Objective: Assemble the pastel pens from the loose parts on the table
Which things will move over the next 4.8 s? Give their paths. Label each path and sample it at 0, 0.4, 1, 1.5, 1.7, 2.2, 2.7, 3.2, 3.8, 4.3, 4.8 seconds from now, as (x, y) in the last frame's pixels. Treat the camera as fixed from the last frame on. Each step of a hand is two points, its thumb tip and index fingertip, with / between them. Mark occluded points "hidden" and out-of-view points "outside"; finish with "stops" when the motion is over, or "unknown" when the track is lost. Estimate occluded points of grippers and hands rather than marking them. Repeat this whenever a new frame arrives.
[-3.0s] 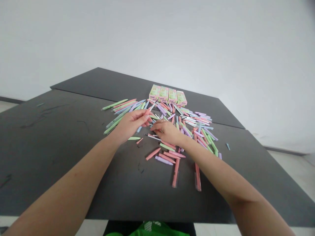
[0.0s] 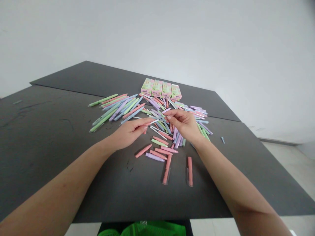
pink pen rear barrel: (160, 140) (160, 140) (160, 140) (160, 140) (160, 140) (160, 140) (160, 140) (158, 139) (173, 118) (175, 113) (173, 114)
left hand: (148, 127)/(154, 120) (148, 128)/(155, 121) (148, 128)/(154, 122) (148, 128)/(155, 123) (148, 129)/(156, 124) (148, 130)/(156, 124) (147, 127)/(153, 121) (150, 128)/(151, 124) (149, 125)/(148, 126) stops
right hand: (167, 117)/(164, 116) (166, 119)/(163, 118) (167, 120)/(163, 118) (164, 122)/(161, 121) (162, 125)/(161, 121) (162, 125)/(162, 124) (164, 123)/(164, 123) (157, 139)/(161, 142) (171, 117)/(172, 113) (175, 113)/(175, 112) (174, 115)/(173, 112)

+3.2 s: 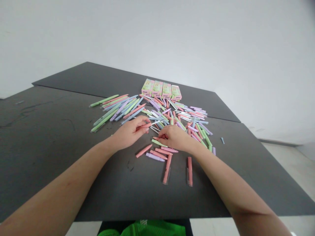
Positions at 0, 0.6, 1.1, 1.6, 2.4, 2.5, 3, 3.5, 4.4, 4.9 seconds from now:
pink pen rear barrel: (158, 139) (173, 118) (175, 114) (173, 115) (171, 117) (169, 118) (164, 122) (163, 123) stops
right hand: (157, 139)/(161, 142) (171, 117)/(172, 114) (175, 114)/(175, 112) (174, 115)/(173, 113) (170, 119)/(171, 115) (168, 121)/(169, 117) (162, 126)/(161, 122) (160, 127)/(160, 123) (161, 123)/(161, 129) (161, 125)/(161, 130)

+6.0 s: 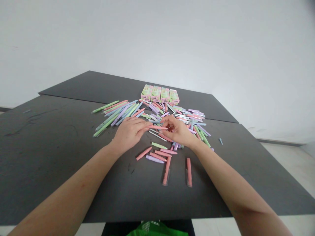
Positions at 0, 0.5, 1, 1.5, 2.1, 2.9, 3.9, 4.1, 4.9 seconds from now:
pink pen front section with white refill: (148, 127) (149, 127) (149, 128) (148, 128) (146, 121) hidden hidden hidden (116, 128)
pink pen rear barrel: (160, 128) (157, 129) (157, 129) (159, 129) (156, 122) hidden hidden hidden (130, 117)
left hand: (148, 128)/(153, 125) (149, 128)/(153, 125) (148, 128)/(153, 126) (148, 128)/(152, 126) (144, 124)/(149, 120) (117, 116)/(118, 110) (129, 122)/(131, 119) (131, 121)/(133, 117) (153, 124)/(159, 123)
right hand: (160, 132)/(161, 125) (161, 127)/(164, 135) (162, 130)/(160, 132) (162, 132)/(160, 129) (162, 127)/(159, 122) (169, 123)/(166, 122) (171, 129)/(166, 128) (168, 135)/(167, 138) (168, 134)/(169, 136)

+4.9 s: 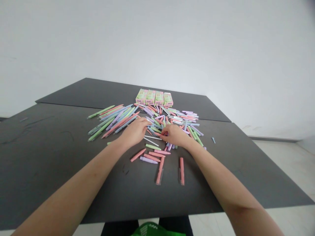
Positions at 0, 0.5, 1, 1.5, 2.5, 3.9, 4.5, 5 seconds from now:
pink pen cap: hidden hidden hidden hidden (171, 123) (144, 122) (141, 120) (144, 122)
left hand: (146, 127)/(152, 125) (147, 131)/(152, 131) (147, 131)/(151, 133) (147, 131)/(150, 133) (147, 132)/(151, 134) (147, 118)/(148, 116) (144, 115)/(144, 112) (149, 117)/(147, 113)
right hand: (161, 136)/(162, 138) (180, 121)/(176, 121) (181, 132)/(185, 135) (179, 125)/(179, 125) (171, 116)/(168, 115) (150, 131)/(150, 131) (155, 129)/(151, 129) (146, 134)/(146, 132)

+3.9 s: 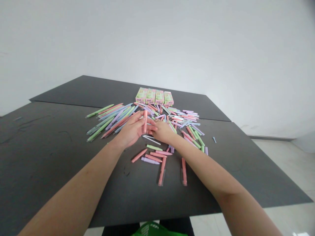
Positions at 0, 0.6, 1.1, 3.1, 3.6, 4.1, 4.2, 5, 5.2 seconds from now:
pink pen cap: (145, 122) (142, 120) (146, 122) hidden (135, 118) (139, 120) (139, 120) (144, 125) (145, 125)
right hand: (151, 130)/(151, 131) (157, 129)/(152, 129) (148, 134)/(147, 132) (167, 135)/(164, 135) (177, 126)/(171, 126) (171, 129)/(164, 128) (167, 132)/(162, 130) (155, 128)/(154, 132) (159, 128)/(157, 131)

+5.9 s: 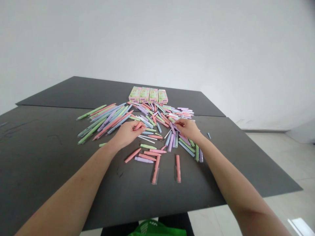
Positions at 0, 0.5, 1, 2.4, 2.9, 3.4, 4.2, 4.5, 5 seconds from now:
left hand: (147, 129)/(143, 132) (147, 129)/(144, 131) (147, 129)/(144, 131) (143, 130)/(137, 134) (143, 130)/(136, 134) (143, 130)/(138, 134) (143, 130)/(140, 134) (144, 130)/(138, 135) (138, 129)/(132, 133)
right hand: (178, 126)/(174, 125) (177, 127)/(174, 126) (178, 127)/(174, 126) (142, 117)/(138, 113) (141, 113)/(137, 108) (137, 111)/(135, 109) (133, 112)/(132, 111) stops

